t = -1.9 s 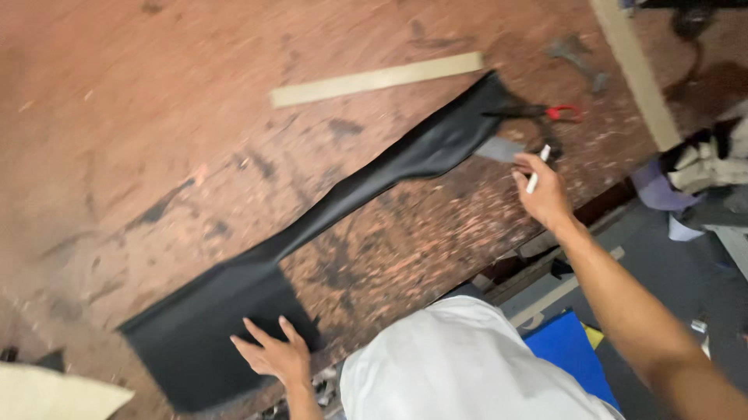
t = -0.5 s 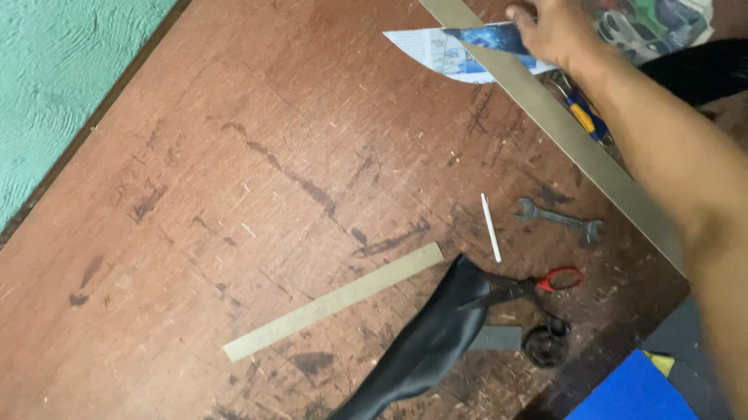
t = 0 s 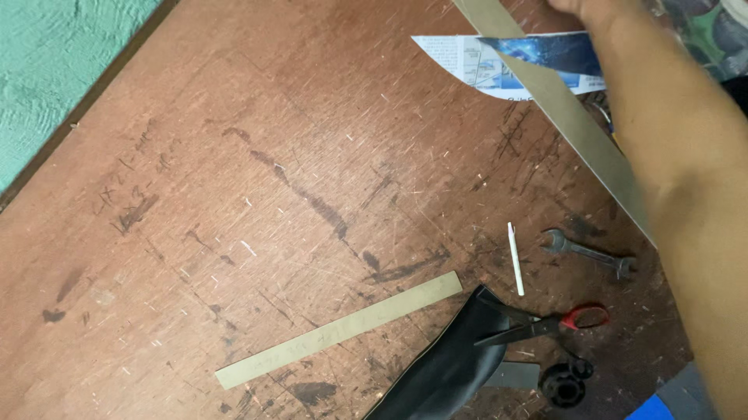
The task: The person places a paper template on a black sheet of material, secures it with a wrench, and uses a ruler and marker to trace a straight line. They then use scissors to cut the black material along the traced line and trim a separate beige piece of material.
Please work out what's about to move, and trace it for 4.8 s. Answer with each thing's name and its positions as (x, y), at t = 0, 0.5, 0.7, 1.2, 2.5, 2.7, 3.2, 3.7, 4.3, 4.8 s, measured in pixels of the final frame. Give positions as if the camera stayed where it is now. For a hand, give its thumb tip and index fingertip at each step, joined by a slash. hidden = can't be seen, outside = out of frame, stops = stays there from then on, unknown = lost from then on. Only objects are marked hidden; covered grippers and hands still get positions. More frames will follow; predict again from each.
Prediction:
purple paper template: hidden (389, 246) outside outside outside outside outside outside outside outside
right hand: (523, 4)/outside (404, 311)/(390, 301) outside outside outside outside outside outside outside outside

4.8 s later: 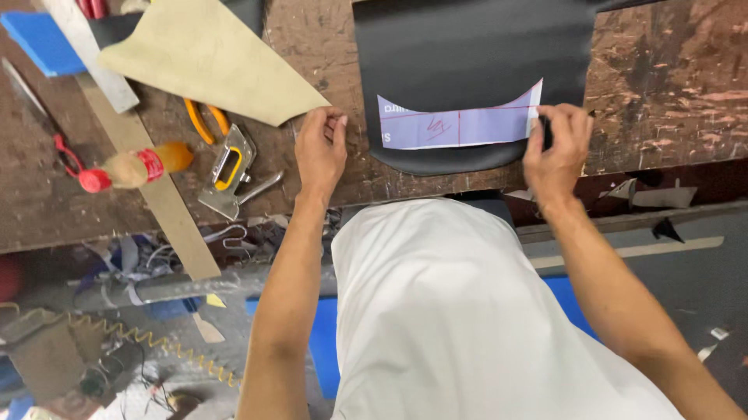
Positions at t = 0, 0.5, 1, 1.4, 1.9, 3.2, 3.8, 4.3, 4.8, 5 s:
left hand: (346, 120)/(340, 117) (383, 135)/(359, 86) (386, 140)/(378, 107) (387, 143)/(379, 108) (386, 140)/(378, 105) (386, 139)/(379, 106) (383, 136)/(378, 105) (381, 135)/(377, 104) (358, 124)/(377, 103) (366, 123)/(377, 104)
right hand: (536, 124)/(539, 112) (430, 171)/(439, 134) (429, 171)/(439, 134) (466, 153)/(482, 121) stops

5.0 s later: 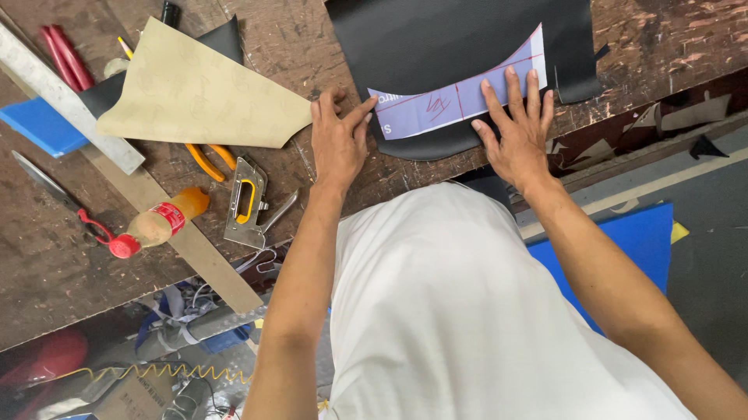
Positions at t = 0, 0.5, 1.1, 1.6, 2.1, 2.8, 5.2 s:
left hand: (368, 122)/(374, 99) (389, 132)/(373, 99) (392, 131)/(375, 99) (390, 132)/(373, 100) (390, 133)/(373, 100) (387, 132)/(372, 101) (393, 130)/(382, 95)
right hand: (475, 125)/(484, 84) (475, 124)/(483, 84) (475, 125)/(482, 87) (475, 126)/(483, 86) (475, 125)/(483, 86) (474, 126)/(483, 85) outside

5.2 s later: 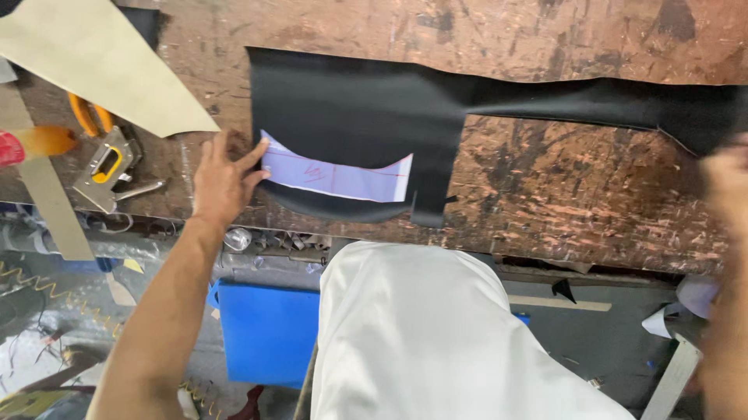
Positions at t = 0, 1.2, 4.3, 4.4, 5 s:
white marker pen: hidden hidden hidden (691, 183) (430, 225)
purple paper template: (335, 180) (305, 184) stops
short beige ruler: hidden hidden hidden (676, 148) (434, 150)
left hand: (267, 175)/(267, 143) (264, 179)/(258, 143) (398, 187)/(402, 173) (390, 185)/(392, 171) (393, 184)/(414, 149)
right hand: (652, 166)/(668, 146) (429, 214)/(431, 191) outside (691, 160)/(685, 147) (423, 223)/(440, 208)

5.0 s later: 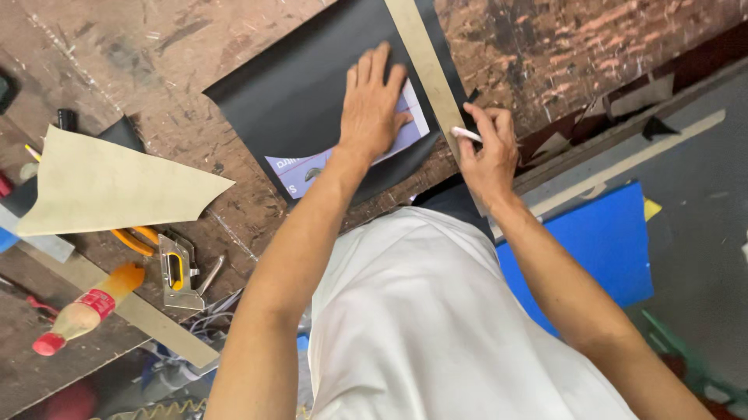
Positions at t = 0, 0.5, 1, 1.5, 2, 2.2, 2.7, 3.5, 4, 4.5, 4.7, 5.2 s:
white marker pen: (469, 134) (468, 175) (469, 174) (471, 172) (477, 156) (465, 146) (447, 139) (477, 120) (476, 133) (436, 119) (427, 95) (432, 107)
left hand: (408, 122)/(403, 71) (412, 124)/(411, 40) (414, 124)/(412, 38) (413, 125)/(412, 37) (413, 125)/(413, 36) (413, 124)/(412, 37) (412, 124)/(412, 38) (413, 125)/(411, 36) (412, 124)/(410, 37) (412, 124)/(412, 37) (410, 123)/(410, 39) (413, 124)/(410, 32)
right hand: (461, 137)/(468, 110) (456, 175)/(475, 142) (458, 174)/(475, 142) (459, 171)/(475, 142) (464, 171)/(479, 142) (467, 160)/(470, 131) (451, 154)/(445, 128) (451, 158)/(464, 128) (457, 156)/(464, 125) (447, 159)/(440, 121) (432, 138)/(432, 97) (438, 146)/(437, 106)

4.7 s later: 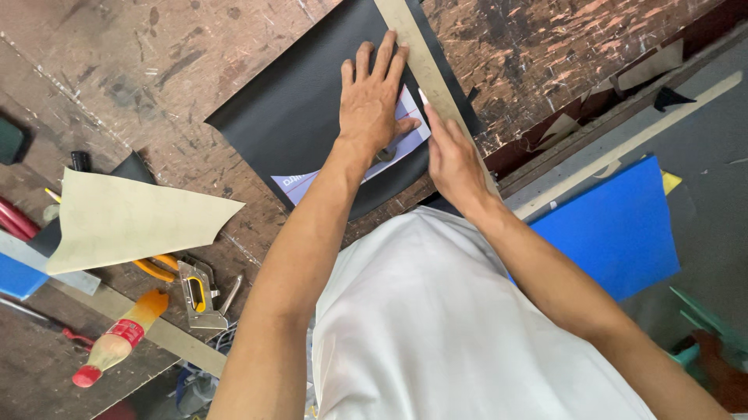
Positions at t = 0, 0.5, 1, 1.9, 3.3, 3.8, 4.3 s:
white marker pen: (424, 99) (432, 110) (453, 153) outside stops
short beige ruler: (423, 64) (420, 59) (421, 60) outside outside stops
left hand: (410, 128)/(402, 46) (414, 129)/(401, 40) (413, 129)/(402, 40) (417, 126)/(385, 68) (422, 148)/(414, 127) (425, 134)/(412, 110) (424, 132)/(408, 106)
right hand: (434, 143)/(430, 102) (441, 149)/(436, 111) (464, 191)/(458, 152) (517, 39)/outside unknown

